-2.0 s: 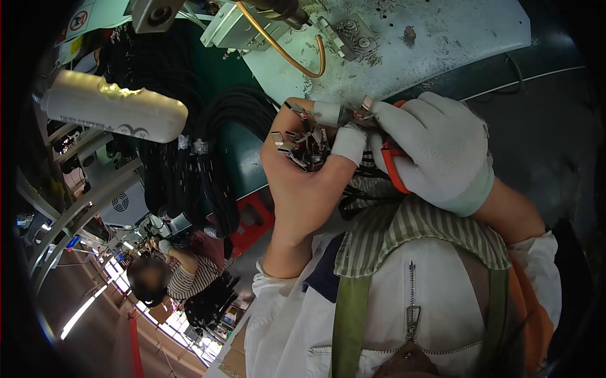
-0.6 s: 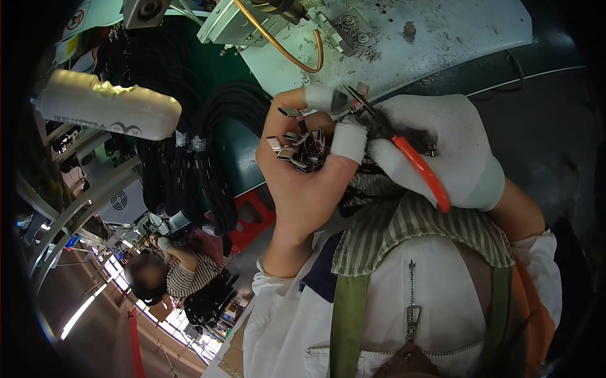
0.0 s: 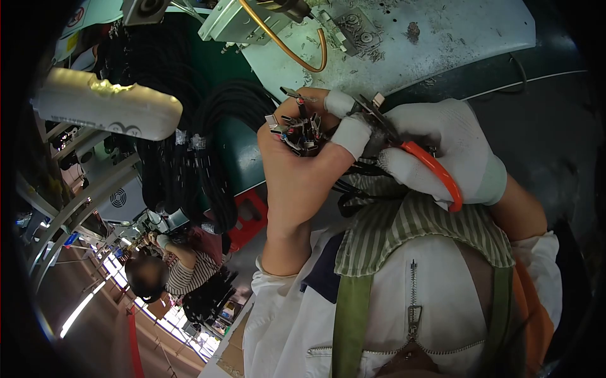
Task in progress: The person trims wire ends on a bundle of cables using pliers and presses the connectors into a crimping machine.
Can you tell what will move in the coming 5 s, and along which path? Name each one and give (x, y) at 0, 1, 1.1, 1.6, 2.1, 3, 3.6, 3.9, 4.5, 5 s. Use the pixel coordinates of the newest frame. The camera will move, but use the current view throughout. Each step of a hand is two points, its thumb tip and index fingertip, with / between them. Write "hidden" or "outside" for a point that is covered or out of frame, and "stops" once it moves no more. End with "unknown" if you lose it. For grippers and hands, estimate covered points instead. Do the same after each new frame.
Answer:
red-handled cutting pliers: (411, 149) (366, 18) (368, 16) (369, 12) (369, 14) (400, 182) (398, 149) (377, 157) (368, 148) (378, 142)
bundle of black cables with metal connectors: (305, 135) (289, 116) (291, 115) (300, 117) (300, 122) (330, 186) (293, 163) (288, 158) (283, 146) (278, 124)
left hand: (360, 123)/(346, 107) (307, 41)/(296, 54) (310, 41)/(297, 57) (311, 43)/(309, 53) (308, 50)/(299, 65) (357, 199)/(372, 161) (337, 136)/(311, 120) (330, 132)/(306, 115) (327, 123)/(307, 105) (324, 113)/(316, 101)
right hand: (391, 164)/(389, 147) (349, 23)/(367, 32) (347, 23)/(367, 32) (349, 21)/(373, 30) (351, 28)/(380, 38) (397, 161)/(389, 139) (395, 131)/(383, 92) (369, 149)/(365, 121) (360, 141)/(363, 119) (350, 150)/(364, 143)

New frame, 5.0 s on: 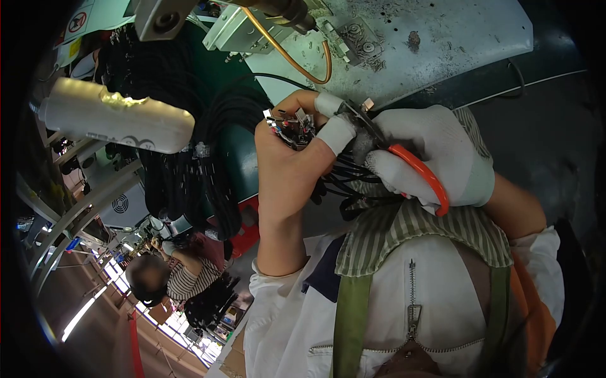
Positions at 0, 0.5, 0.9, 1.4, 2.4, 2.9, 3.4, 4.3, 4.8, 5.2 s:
red-handled cutting pliers: (400, 152) (380, 29) (372, 23) (374, 27) (481, 96) (403, 130) (454, 127) (418, 162) (426, 169) (430, 183)
bundle of black cables with metal connectors: (297, 132) (296, 141) (303, 132) (304, 128) (301, 181) (326, 180) (343, 147) (339, 158) (353, 169) (352, 186)
left hand: (345, 122)/(337, 109) (306, 51)/(307, 59) (313, 53)/(307, 66) (319, 53)/(307, 58) (263, 126)/(270, 107) (301, 131)/(296, 111) (382, 133)/(372, 115) (384, 139)/(359, 119) (404, 144)/(379, 126) (396, 151)/(379, 132)
right hand: (373, 160)/(385, 152) (342, 32)/(373, 50) (343, 26)/(370, 44) (356, 39)/(368, 42) (462, 93)/(473, 86) (371, 143)/(373, 137) (424, 132)/(421, 114) (414, 153)/(415, 124) (423, 155)/(423, 124) (407, 182)/(416, 164)

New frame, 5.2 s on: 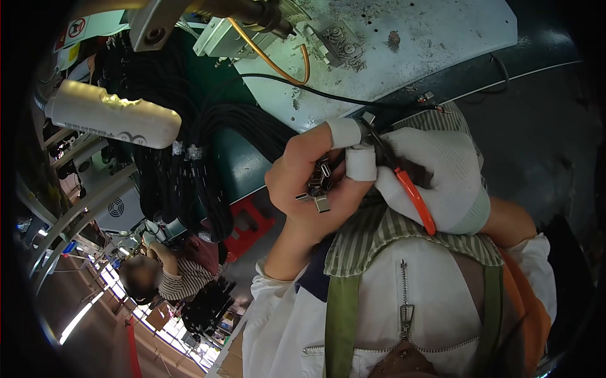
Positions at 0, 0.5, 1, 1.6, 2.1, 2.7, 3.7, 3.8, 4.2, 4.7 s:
red-handled cutting pliers: (401, 176) (401, 181) (400, 180) (391, 171) (383, 163) (402, 81) (359, 28) (358, 28) (354, 29) (435, 69)
bundle of black cables with metal connectors: (320, 180) (313, 163) (309, 160) (312, 170) (313, 164) (294, 158) (306, 141) (306, 144) (298, 142) (309, 165)
left hand: (365, 145)/(343, 126) (360, 142)/(327, 110) (363, 140)/(318, 110) (352, 143)/(329, 124) (350, 140)/(329, 129) (296, 83)/(297, 85) (304, 58)/(300, 55) (307, 68)/(304, 59) (296, 54)/(296, 62) (294, 133)/(299, 115)
right hand: (377, 175)/(386, 157) (376, 177)/(385, 154) (378, 177)/(385, 151) (368, 170)/(374, 146) (370, 154)/(378, 130) (363, 103)/(370, 100) (333, 35)/(354, 43) (332, 35)/(353, 43) (325, 34)/(346, 41) (406, 76)/(416, 92)

